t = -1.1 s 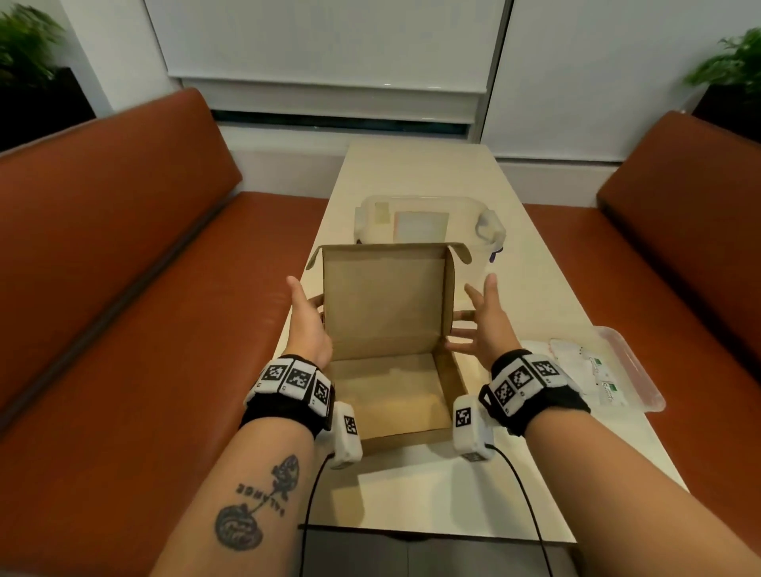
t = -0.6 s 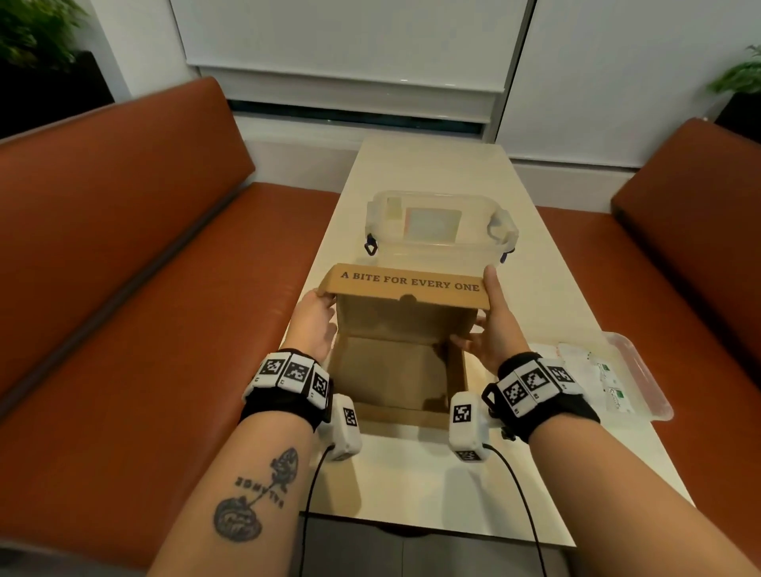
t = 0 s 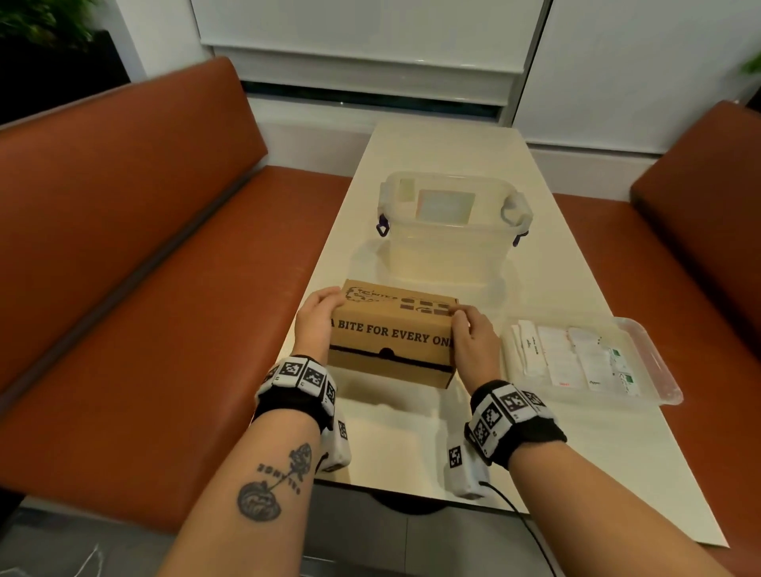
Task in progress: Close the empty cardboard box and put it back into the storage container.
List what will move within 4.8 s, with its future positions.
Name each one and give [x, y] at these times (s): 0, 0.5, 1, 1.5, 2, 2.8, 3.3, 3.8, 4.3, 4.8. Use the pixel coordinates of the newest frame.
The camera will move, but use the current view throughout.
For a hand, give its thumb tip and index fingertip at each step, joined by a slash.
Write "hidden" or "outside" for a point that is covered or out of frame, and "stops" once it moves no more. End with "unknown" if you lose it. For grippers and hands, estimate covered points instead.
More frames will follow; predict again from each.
brown printed cardboard box: [394, 332] [405, 332] [402, 331] [399, 250] [460, 163] [450, 202] [438, 216] [438, 224] stops
left hand: [341, 296]/[343, 291] [347, 309]/[343, 307] [347, 319]/[350, 321] [330, 248]/[333, 248] [402, 169]/[394, 157] [404, 199]/[395, 184] [396, 209]/[383, 197] [396, 223]/[388, 233] [516, 253]/[506, 264] [495, 311]/[490, 304]
right hand: [461, 311]/[447, 309] [455, 324]/[464, 315] [450, 333]/[463, 318] [455, 260]/[477, 232] [514, 161]/[523, 145] [497, 208]/[492, 197] [475, 221]/[478, 225] [465, 229]/[471, 233] [578, 247]/[575, 240] [641, 349]/[632, 335]

